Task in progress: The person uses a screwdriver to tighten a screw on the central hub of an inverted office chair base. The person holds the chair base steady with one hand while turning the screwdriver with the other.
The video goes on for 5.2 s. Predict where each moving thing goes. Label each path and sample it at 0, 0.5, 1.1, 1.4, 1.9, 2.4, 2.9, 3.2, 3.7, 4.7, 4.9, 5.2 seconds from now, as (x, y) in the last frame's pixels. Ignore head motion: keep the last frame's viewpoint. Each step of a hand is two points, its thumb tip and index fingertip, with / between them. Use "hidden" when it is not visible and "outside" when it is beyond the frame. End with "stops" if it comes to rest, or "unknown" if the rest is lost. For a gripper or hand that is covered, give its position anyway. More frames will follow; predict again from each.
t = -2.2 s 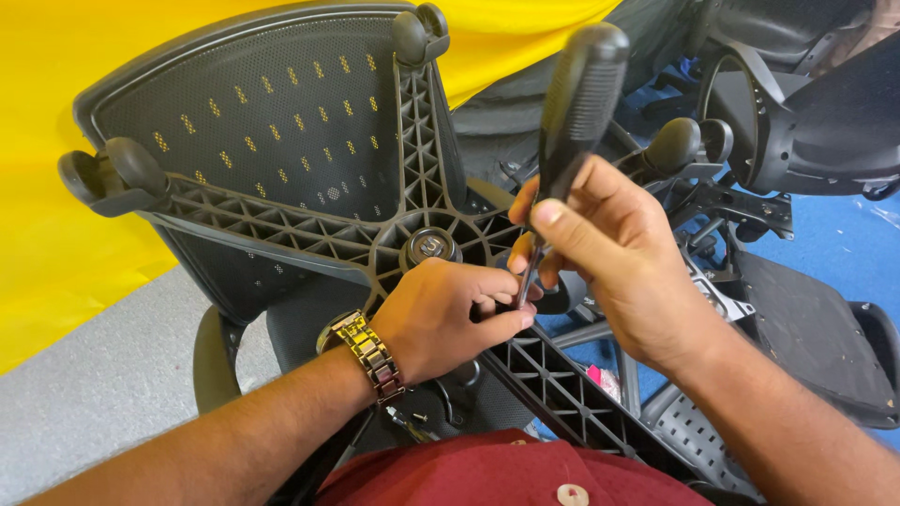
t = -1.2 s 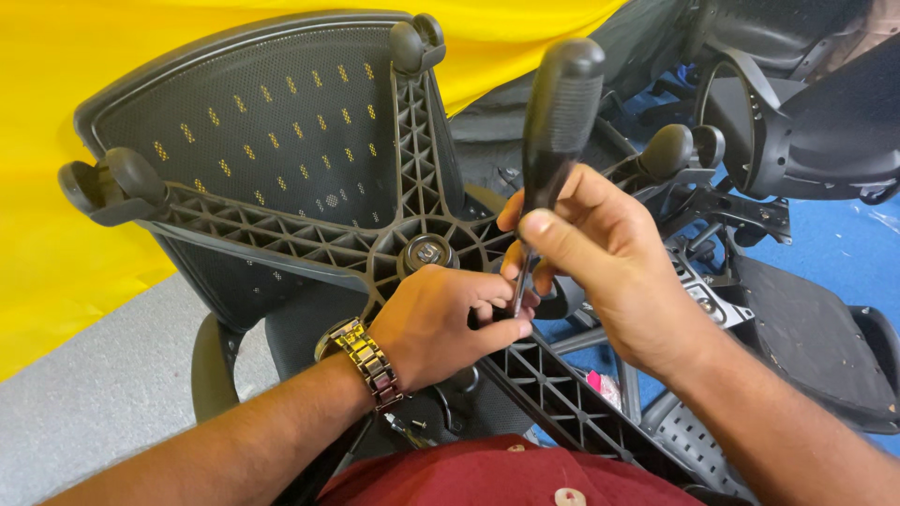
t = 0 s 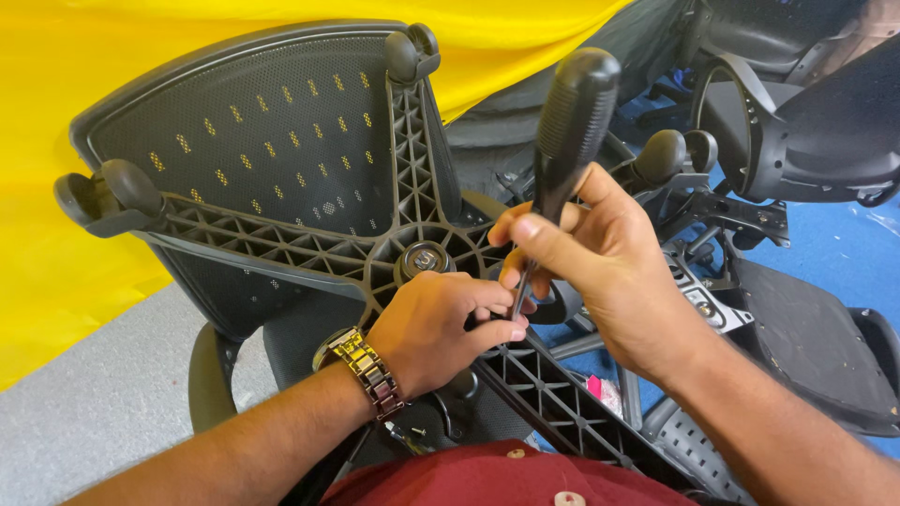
black-handled screwdriver: (557, 176) (560, 173) (548, 171) (558, 170) (543, 174) (547, 175) (542, 177) (533, 168) (543, 172) stops
left hand: (523, 332)/(515, 322) (524, 330)/(513, 322) (522, 330)/(514, 320) (527, 330)/(517, 317) (526, 329)/(517, 320) (527, 327)/(524, 314) (523, 333)/(515, 322) (520, 325)/(519, 318) (516, 329)/(494, 327) (518, 326)/(497, 325) (519, 328)/(494, 327) (520, 331)/(510, 324)
right hand: (526, 221)/(522, 198) (528, 214)/(524, 206) (554, 205)/(519, 187) (529, 211)/(520, 207) (525, 220)/(523, 214) (527, 221)/(519, 212) (528, 223)/(514, 220) (549, 215)/(504, 204) (550, 215)/(505, 195) (555, 213)/(513, 196) (545, 215)/(515, 211) (550, 219)/(517, 200)

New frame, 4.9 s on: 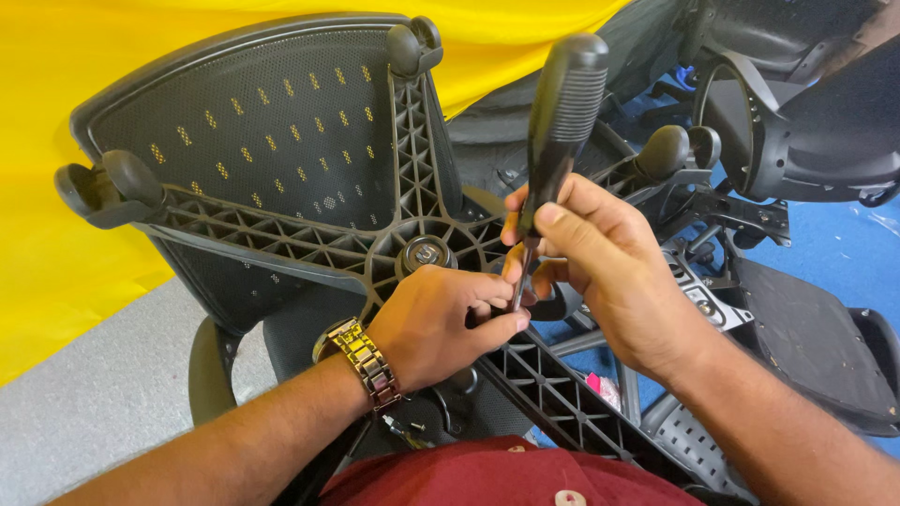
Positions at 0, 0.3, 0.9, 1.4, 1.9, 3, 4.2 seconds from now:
black-handled screwdriver: (550, 164) (547, 168) (551, 170) (555, 170) (552, 166) (559, 170) (574, 160)
left hand: (520, 326)/(494, 324) (521, 329)/(511, 322) (518, 330)/(508, 323) (523, 326)/(516, 317) (520, 322)/(517, 304) (524, 326)/(521, 308) (524, 336)/(525, 308)
right hand: (548, 212)/(516, 208) (552, 216)/(519, 197) (563, 208)/(515, 198) (561, 209)/(519, 200) (565, 208)/(521, 193) (542, 221)/(523, 202) (551, 213)/(520, 191)

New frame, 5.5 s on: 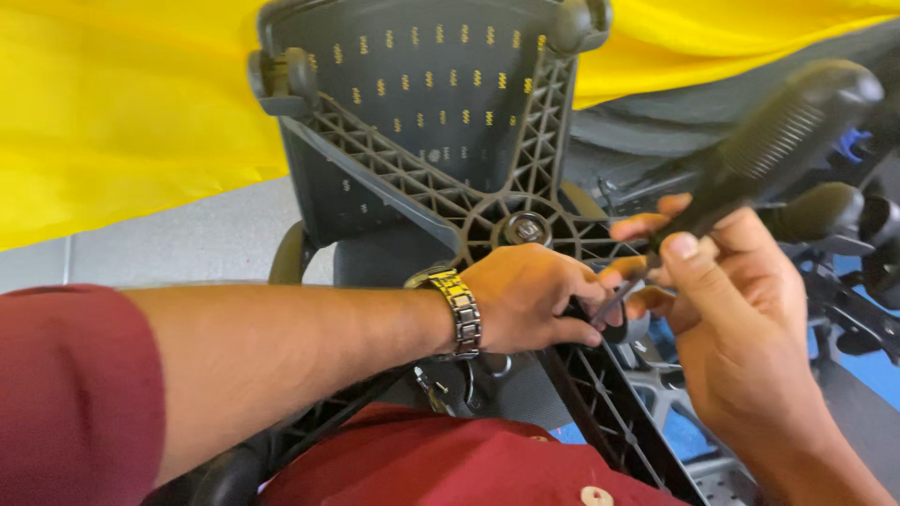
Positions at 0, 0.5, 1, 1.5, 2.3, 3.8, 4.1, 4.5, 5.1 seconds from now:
black-handled screwdriver: (723, 191) (702, 188) (710, 188) (710, 183) (681, 186) (702, 200) (697, 186) (707, 184) (694, 184)
left hand: (594, 348)/(607, 326) (599, 351)/(614, 329) (599, 350)/(600, 325) (604, 335)/(600, 319) (599, 329)/(584, 311) (591, 328)/(595, 310) (589, 333)/(587, 318) (597, 323)/(596, 307) (599, 328)/(593, 324)
right hand: (684, 239)/(665, 210) (682, 232)/(658, 212) (698, 228)/(660, 189) (705, 220)/(657, 198) (666, 228)/(659, 225) (652, 237)/(657, 214) (671, 225)/(655, 206) (678, 226)/(642, 184) (662, 229)/(644, 207)

